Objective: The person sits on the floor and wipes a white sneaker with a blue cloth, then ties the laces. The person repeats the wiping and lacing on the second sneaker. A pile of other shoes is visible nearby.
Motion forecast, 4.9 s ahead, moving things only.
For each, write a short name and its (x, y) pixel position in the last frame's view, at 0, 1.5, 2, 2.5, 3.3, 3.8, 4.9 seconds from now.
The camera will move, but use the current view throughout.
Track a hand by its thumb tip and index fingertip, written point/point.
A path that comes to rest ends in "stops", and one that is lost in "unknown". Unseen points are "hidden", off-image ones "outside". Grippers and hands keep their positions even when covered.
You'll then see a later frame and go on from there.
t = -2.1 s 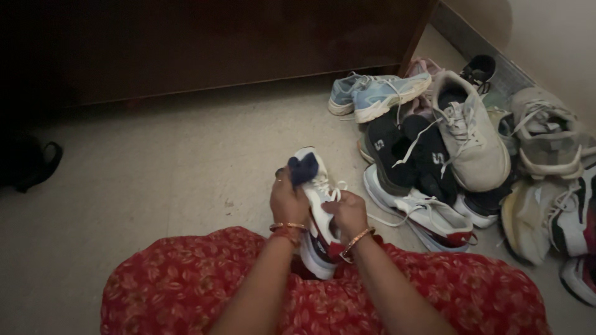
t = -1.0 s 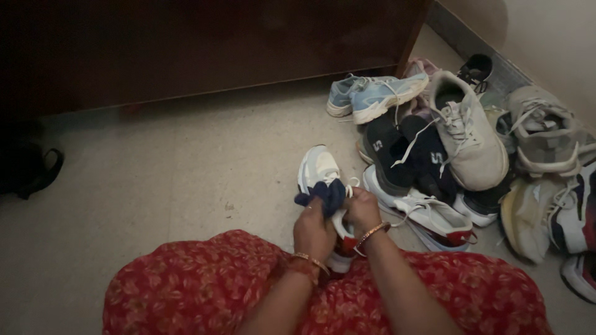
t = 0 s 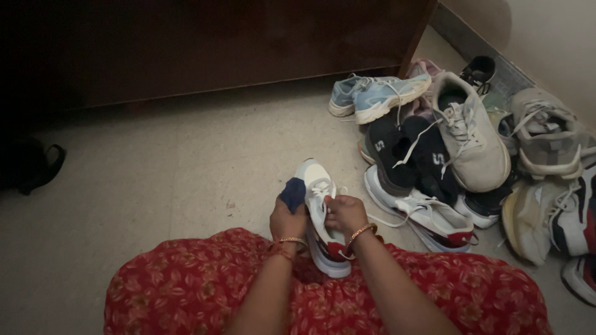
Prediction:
dark blue cloth: (293, 194) (303, 232) (306, 231) (314, 243) (288, 230) hidden hidden
left hand: (301, 201)/(290, 189) (312, 203)/(310, 201) (311, 196)/(313, 195) (336, 204)/(336, 200) (322, 199)/(327, 190) (318, 196)/(317, 193) (316, 197)/(316, 188)
right hand: (325, 198)/(328, 204) (346, 173)/(339, 178) (345, 171)/(338, 172) (329, 165)/(322, 168) (327, 176)/(323, 177) (322, 193)/(323, 185) (322, 192)/(316, 181)

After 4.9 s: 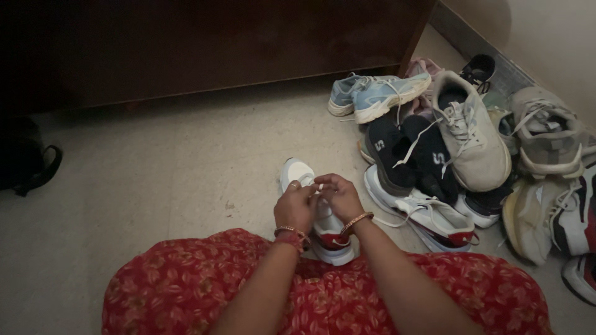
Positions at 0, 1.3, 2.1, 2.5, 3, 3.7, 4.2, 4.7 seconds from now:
left hand: (316, 196)/(317, 187) (319, 198)/(313, 196) (304, 189)/(305, 200) (297, 189)/(302, 194) (309, 192)/(316, 192) (319, 201)/(318, 189) stops
right hand: (323, 191)/(316, 181) (317, 207)/(319, 186) (337, 190)/(330, 192) (342, 190)/(341, 191) (332, 185)/(330, 192) (328, 197)/(325, 192) (327, 200)/(322, 196) (326, 197)/(325, 190)

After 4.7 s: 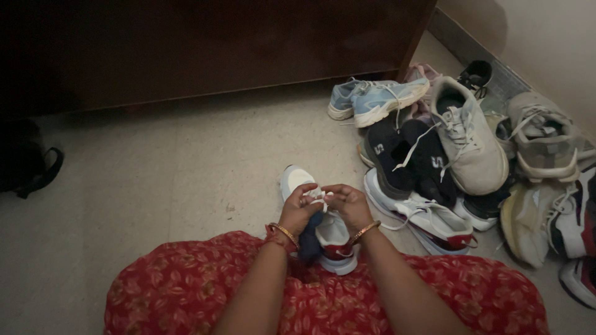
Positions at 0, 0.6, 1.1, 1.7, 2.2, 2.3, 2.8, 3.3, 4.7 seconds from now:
left hand: (320, 205)/(316, 187) (315, 203)/(312, 187) (317, 203)/(315, 190) (312, 195)/(317, 198) (315, 202)/(317, 201) (315, 202)/(317, 201) (302, 201)/(304, 203) stops
right hand: (326, 198)/(325, 191) (322, 210)/(322, 206) (323, 207)/(322, 199) (324, 203)/(324, 197) (324, 204)/(324, 199) (324, 205)/(327, 201) (327, 204)/(332, 203) (332, 202)/(336, 201) (334, 202)/(338, 202)

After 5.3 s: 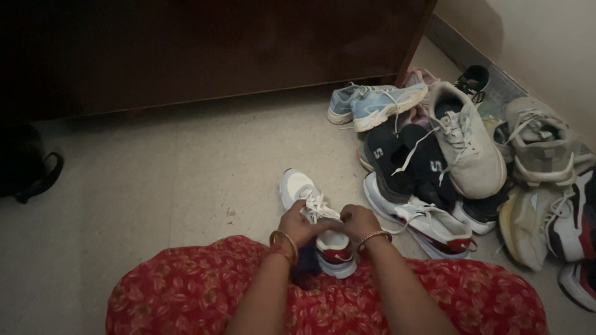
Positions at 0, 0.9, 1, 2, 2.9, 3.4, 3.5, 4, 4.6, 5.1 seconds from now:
white sneaker with red heel: (319, 221) (281, 205) stops
white sneaker with red heel: (418, 221) (418, 221) (418, 221) (404, 213) (348, 205) (340, 207) stops
dark blue cloth: (305, 261) hidden hidden hidden (282, 216) (278, 232) (279, 234) (281, 197) (312, 197) (317, 211)
left hand: (329, 225)/(309, 204) (277, 203)/(271, 195) (277, 202)/(270, 195) (291, 204)/(286, 197) (298, 221)/(282, 206) (287, 220)/(272, 213) (283, 218)/(270, 211) (262, 175)/(255, 171) (341, 205)/(336, 189) (337, 223)/(338, 211)
right hand: (329, 228)/(342, 221) (321, 214)/(320, 213) (354, 196)/(356, 196) (406, 200)/(409, 199) (352, 205)/(355, 200) (343, 222)/(349, 204) (342, 225)/(345, 202) (343, 212)/(350, 192) (346, 207)/(354, 196) (347, 207)/(354, 196)

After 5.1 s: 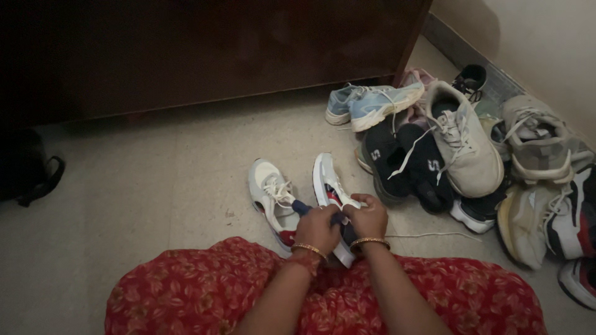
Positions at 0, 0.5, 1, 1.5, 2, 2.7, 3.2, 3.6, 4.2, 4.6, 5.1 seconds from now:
dark blue cloth: (317, 212) (319, 218) (323, 220) (311, 208) (299, 214) (313, 204) (317, 186) (331, 212) (318, 193) (333, 208) (320, 199)
left hand: (336, 224)/(337, 213) (340, 229)/(342, 216) (335, 232)/(320, 206) (315, 215)/(308, 201) (287, 193)/(273, 190) (321, 218)/(304, 189) (318, 202)/(318, 183) (330, 231)/(334, 220) (315, 214)/(318, 195) (329, 231)/(331, 214) (321, 219)/(321, 198)
right hand: (347, 208)/(353, 197) (346, 208)/(352, 197) (344, 207)/(349, 196) (343, 199)/(346, 202) (340, 201)/(354, 216) (339, 210)/(349, 214) (338, 217)/(340, 209) (349, 216)/(345, 209) (346, 209)/(344, 212) stops

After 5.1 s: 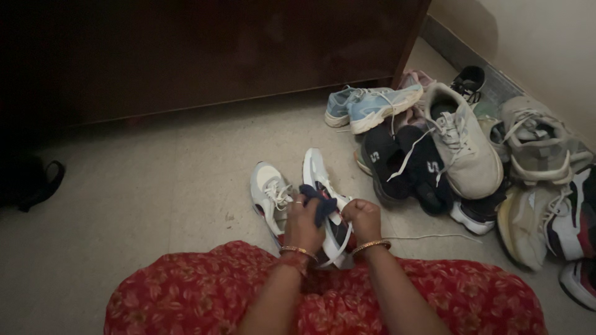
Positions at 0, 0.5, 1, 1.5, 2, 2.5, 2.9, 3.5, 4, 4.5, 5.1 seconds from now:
white sneaker with red heel: (328, 207) (331, 206) (325, 211) (323, 208) (322, 210) (323, 212) stops
dark blue cloth: (319, 202) (331, 209) (311, 199) (307, 197) (309, 199) (313, 202) (293, 190) (289, 190) (310, 196) (313, 199) (295, 189)
left hand: (320, 221)/(320, 201) (331, 231)/(331, 215) (318, 210)/(301, 181) (308, 205)/(293, 179) (309, 208)/(305, 196) (314, 214)/(312, 201) (298, 202)/(292, 188) (293, 201)/(287, 186) (313, 212)/(310, 195) (313, 213)/(312, 197) (298, 200)/(295, 184)
right hand: (346, 212)/(344, 214) (345, 206)/(343, 208) (341, 210)/(339, 210) (325, 216)/(333, 197) (330, 219)/(333, 203) (328, 220)/(332, 204) (329, 226)/(330, 207) stops

